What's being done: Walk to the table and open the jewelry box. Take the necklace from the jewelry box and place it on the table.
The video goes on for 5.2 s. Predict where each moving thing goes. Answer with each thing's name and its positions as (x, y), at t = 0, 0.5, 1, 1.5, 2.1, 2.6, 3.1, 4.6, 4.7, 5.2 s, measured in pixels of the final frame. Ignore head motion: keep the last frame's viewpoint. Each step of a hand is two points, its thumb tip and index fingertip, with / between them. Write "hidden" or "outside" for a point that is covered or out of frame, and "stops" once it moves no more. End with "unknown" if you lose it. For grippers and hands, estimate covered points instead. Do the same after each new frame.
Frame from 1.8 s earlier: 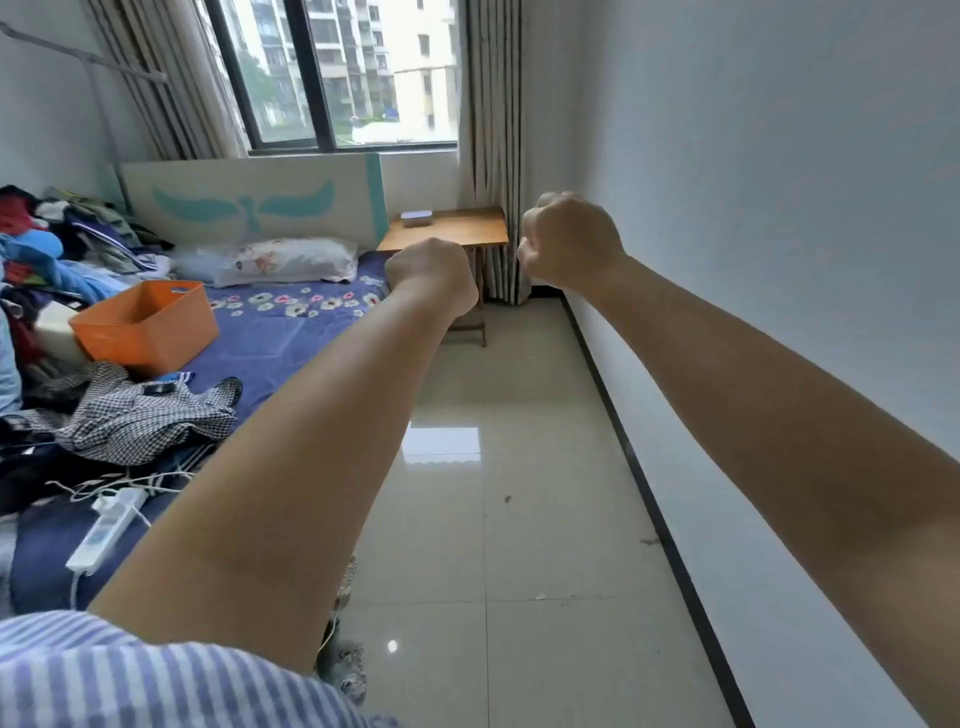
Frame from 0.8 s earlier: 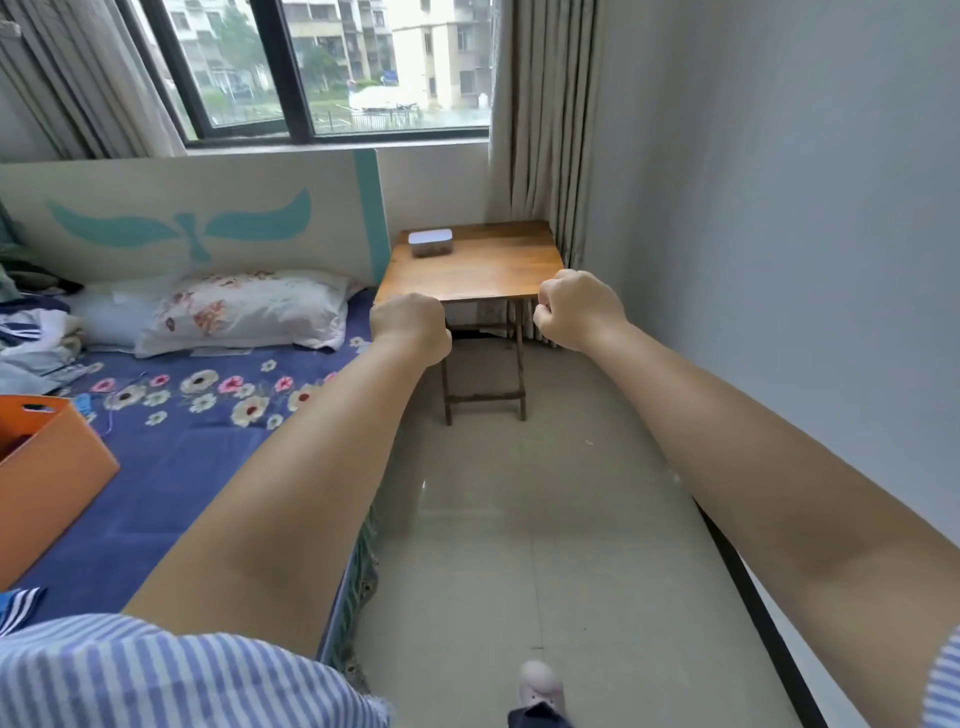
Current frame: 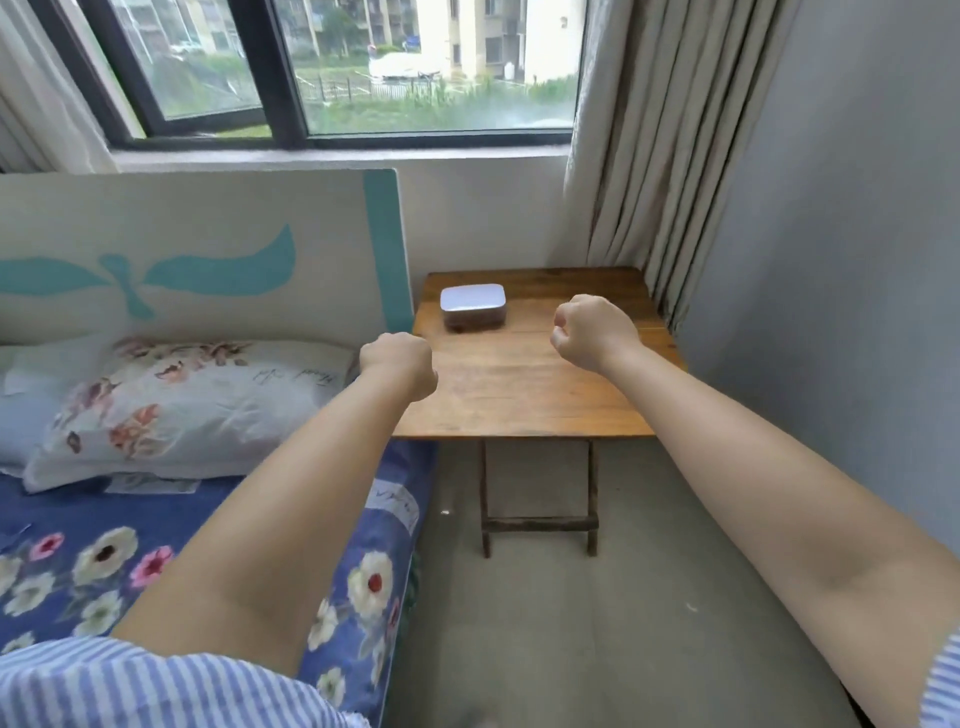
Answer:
clear jewelry box with white lid: (473, 306) (473, 306) (472, 298) (472, 317) (475, 385) (473, 373) (476, 372) (466, 359) stops
gold necklace with red pendant: hidden hidden hidden hidden hidden hidden (471, 389) hidden hidden (487, 344)
left hand: (420, 364)/(414, 364) (426, 305)/(424, 314) (439, 305)/(435, 303) (444, 326)/(441, 327) (441, 399)/(441, 395) (441, 371)/(439, 369) (437, 377)/(433, 381) (437, 381)/(444, 380) (434, 379)/(442, 377) (450, 335)/(453, 336)
right hand: (558, 320)/(562, 325) (516, 282)/(518, 291) (494, 298)/(503, 294) (495, 327)/(500, 324) (509, 399)/(510, 393) (514, 376)/(511, 368) (510, 348)/(510, 351) (468, 382)/(464, 387) (469, 382)/(464, 387) (502, 320)/(500, 324)

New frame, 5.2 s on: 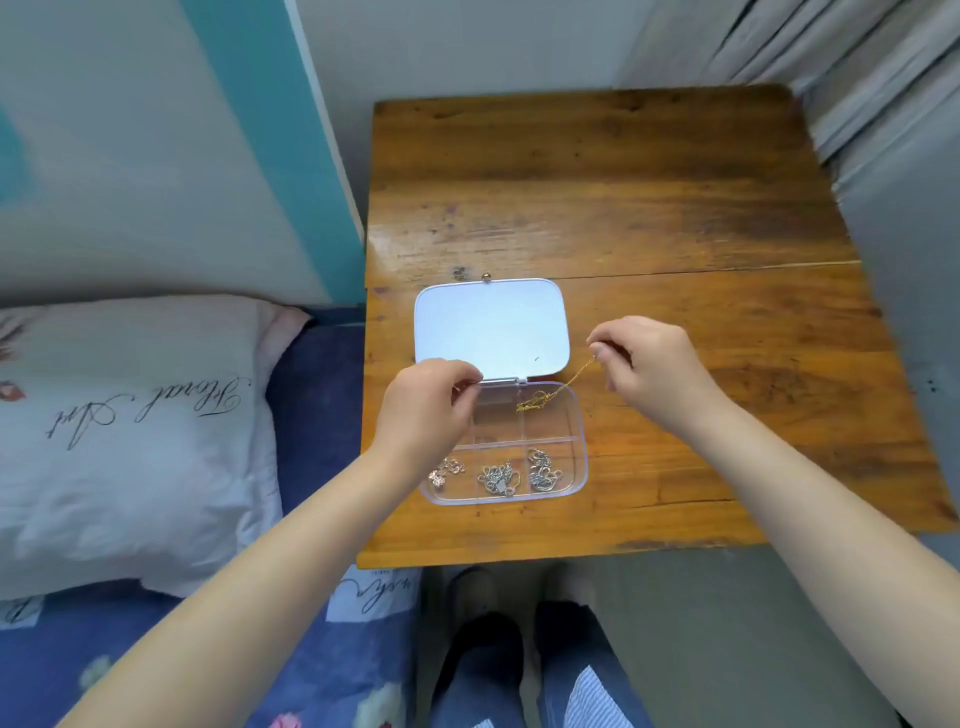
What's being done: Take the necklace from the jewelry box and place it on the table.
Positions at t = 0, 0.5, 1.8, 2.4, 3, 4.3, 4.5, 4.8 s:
gold necklace with red pendant: (558, 389) (835, 233) (785, 395) (795, 386) stops
thin rose-gold necklace with crystal pendant: (446, 473) (446, 473) (446, 473) (446, 473) hidden (736, 96) (708, 116) (687, 172)
silver necklace with round gray pendant: (498, 479) (498, 479) (498, 479) (498, 479) (489, 472) (798, 87) (782, 46) (735, 184)
left hand: (471, 378)/(477, 372) (759, 193)/(763, 192) (773, 469)/(767, 460) (426, 485)/(436, 479) (441, 480)/(453, 468) outside (750, 8)/(745, 13) (703, 214)/(700, 212)
right hand: (599, 341)/(592, 343) (950, 145)/(925, 140) (842, 494)/(842, 485) (536, 464)/(531, 468) (514, 467)/(504, 474) outside (824, 4)/outside (751, 211)/(744, 207)

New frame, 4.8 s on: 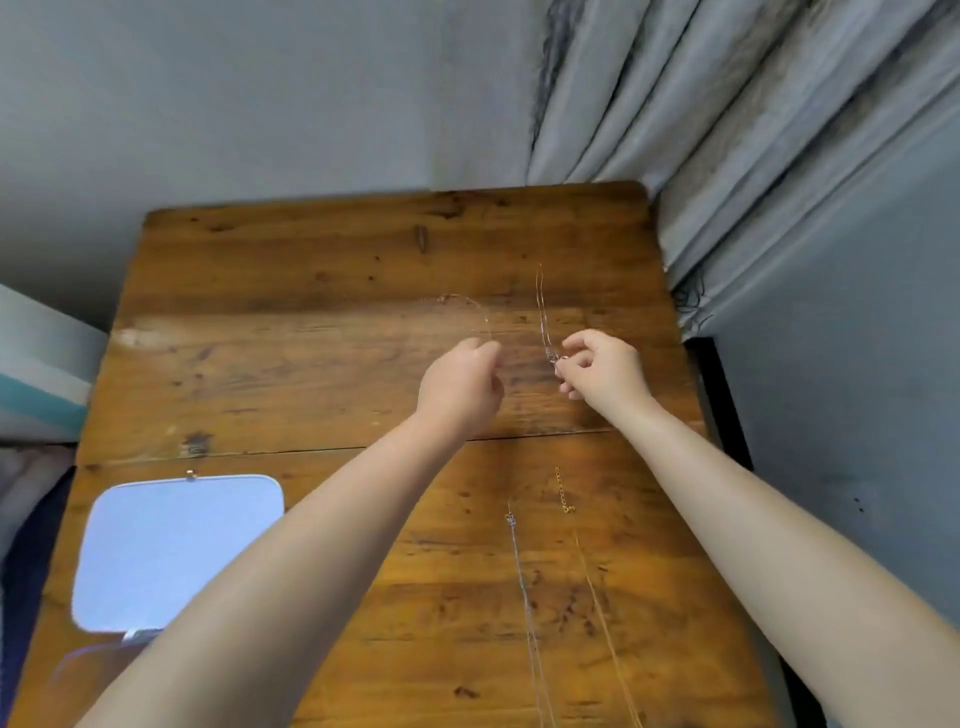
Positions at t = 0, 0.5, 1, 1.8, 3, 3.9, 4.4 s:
thin rose-gold necklace with crystal pendant: (477, 312) (486, 360) (485, 379) stops
silver necklace with round gray pendant: (545, 323) (552, 366) (551, 374) stops
silver necklace with round white pendant: (239, 710) (239, 710) (239, 710) (263, 720) (570, 412) (642, 537) (644, 546)
left hand: (489, 372)/(494, 364) (516, 454)/(506, 449) (354, 603)/(348, 608) outside/(63, 722) (407, 595)/(398, 576) (490, 584)/(466, 535) (369, 666)/(363, 631)
right hand: (561, 360)/(558, 350) (557, 432)/(571, 439) (468, 540)/(461, 513) outside (605, 365)/(591, 351) (666, 679)/(658, 675) (528, 681)/(517, 674)

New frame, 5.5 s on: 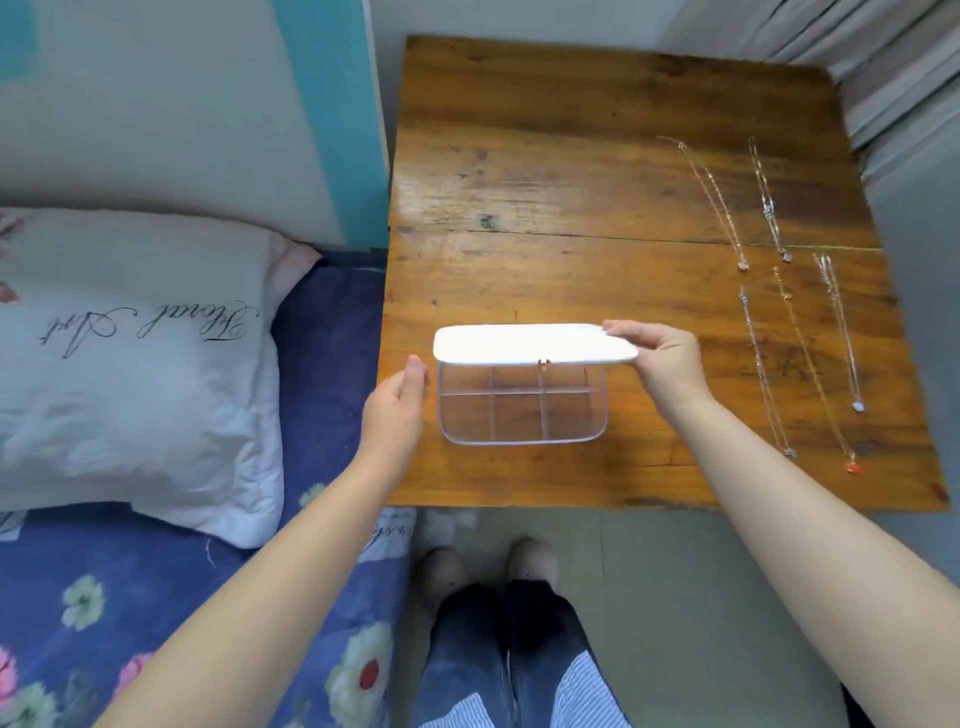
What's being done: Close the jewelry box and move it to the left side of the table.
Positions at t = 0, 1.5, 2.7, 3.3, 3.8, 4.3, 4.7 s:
clear jewelry box with white lid: (525, 383) (511, 165) (516, 163) (516, 163) (516, 163) (513, 159) (544, 163)
left hand: (414, 357)/(439, 372) (457, 185)/(444, 169) (532, 235)/(535, 221) (663, 367)/(660, 335) (596, 311)/(598, 286) (475, 210)/(455, 170) (469, 122)/(482, 113)
right hand: (609, 348)/(609, 331) (562, 190)/(562, 168) (638, 257)/(631, 236) (773, 462)/(785, 436) (728, 361)/(717, 360) (552, 198)/(566, 179) (622, 121)/(615, 113)

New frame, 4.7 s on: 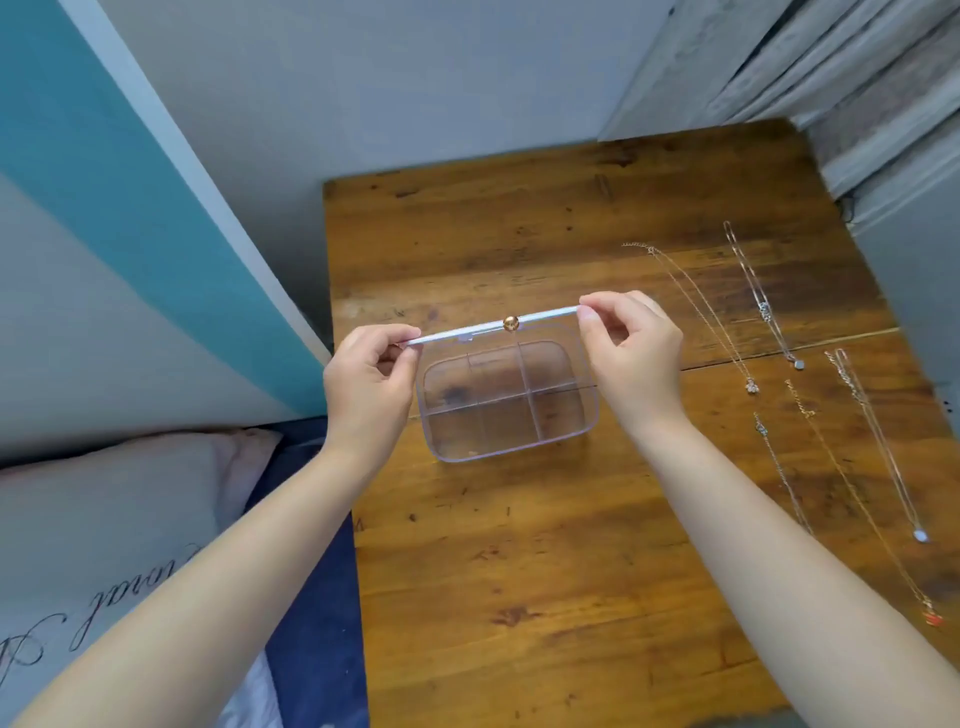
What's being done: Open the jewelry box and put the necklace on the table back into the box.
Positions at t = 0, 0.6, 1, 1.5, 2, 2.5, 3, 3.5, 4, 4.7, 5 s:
clear jewelry box with white lid: (506, 383) (492, 340) stops
silver necklace with bluish pendant: (783, 474) (783, 474) (783, 474) (794, 498) (827, 515) (504, 382) (400, 346) (437, 354) (437, 370) (438, 387) (438, 387)
gold necklace with red pendant: (858, 503) (858, 503) (858, 503) (858, 496) (871, 473) (642, 351) (500, 341) (499, 367) stops
left hand: (406, 344)/(419, 329) (555, 353)/(559, 335) (768, 517)/(767, 495) (814, 599)/(817, 582) (753, 524)/(759, 543) (475, 368)/(521, 385) (347, 289)/(373, 302) (425, 330)/(442, 350) (446, 389)/(441, 384) (776, 398)/(786, 372) (774, 366)/(777, 353)
right hand: (588, 311)/(577, 300) (638, 363)/(629, 352) (865, 499)/(863, 479) (936, 620)/(904, 595) (869, 518)/(847, 509) (677, 313)/(690, 308) (510, 281)/(500, 273) (519, 359)/(501, 345) (667, 404)/(644, 400) (907, 534)/(900, 509) (923, 537)/(917, 535)

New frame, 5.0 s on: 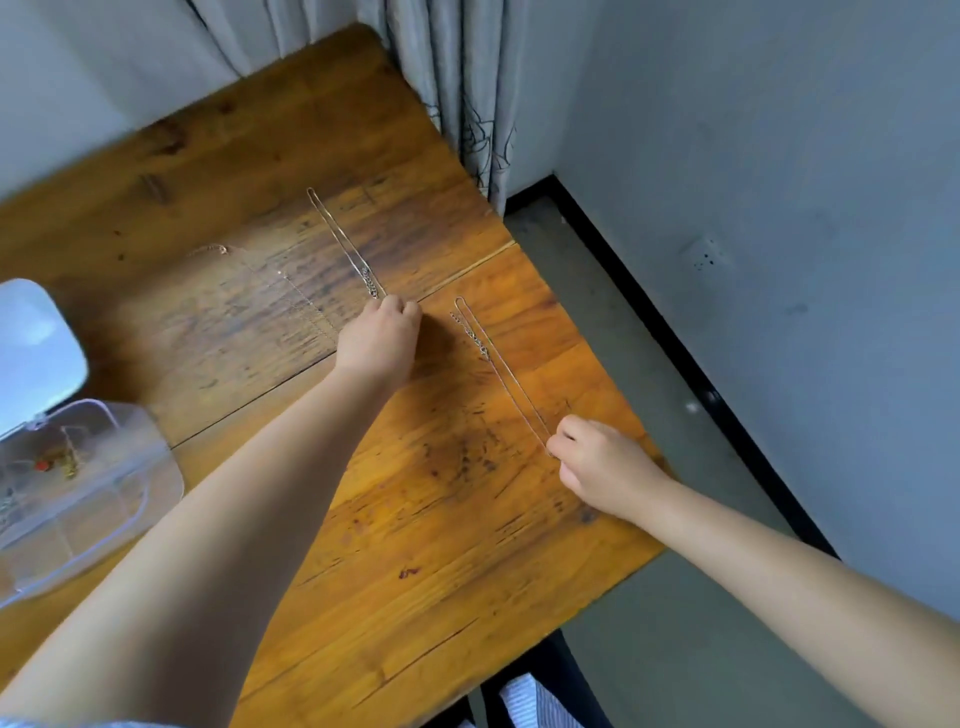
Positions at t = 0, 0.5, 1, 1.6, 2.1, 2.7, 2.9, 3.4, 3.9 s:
clear jewelry box with white lid: (60, 435) (60, 435) (60, 435) (60, 435) (60, 435) (60, 435) (60, 435) (60, 435) (39, 438)
silver necklace with round gray pendant: (353, 255) (360, 289) (11, 562) outside outside outside outside (151, 483) (155, 487)
silver necklace with round white pendant: (502, 372) (492, 357) (239, 461) outside outside (94, 447) stops
left hand: (394, 333)/(403, 313) (353, 327)/(365, 331) outside outside outside outside outside (91, 481)/(99, 473) outside
right hand: (572, 459)/(568, 459) (572, 370)/(553, 376) (231, 373)/(177, 396) outside outside (116, 404)/(86, 407) (191, 426)/(169, 421) (225, 456)/(207, 444) (52, 356)/(92, 328)

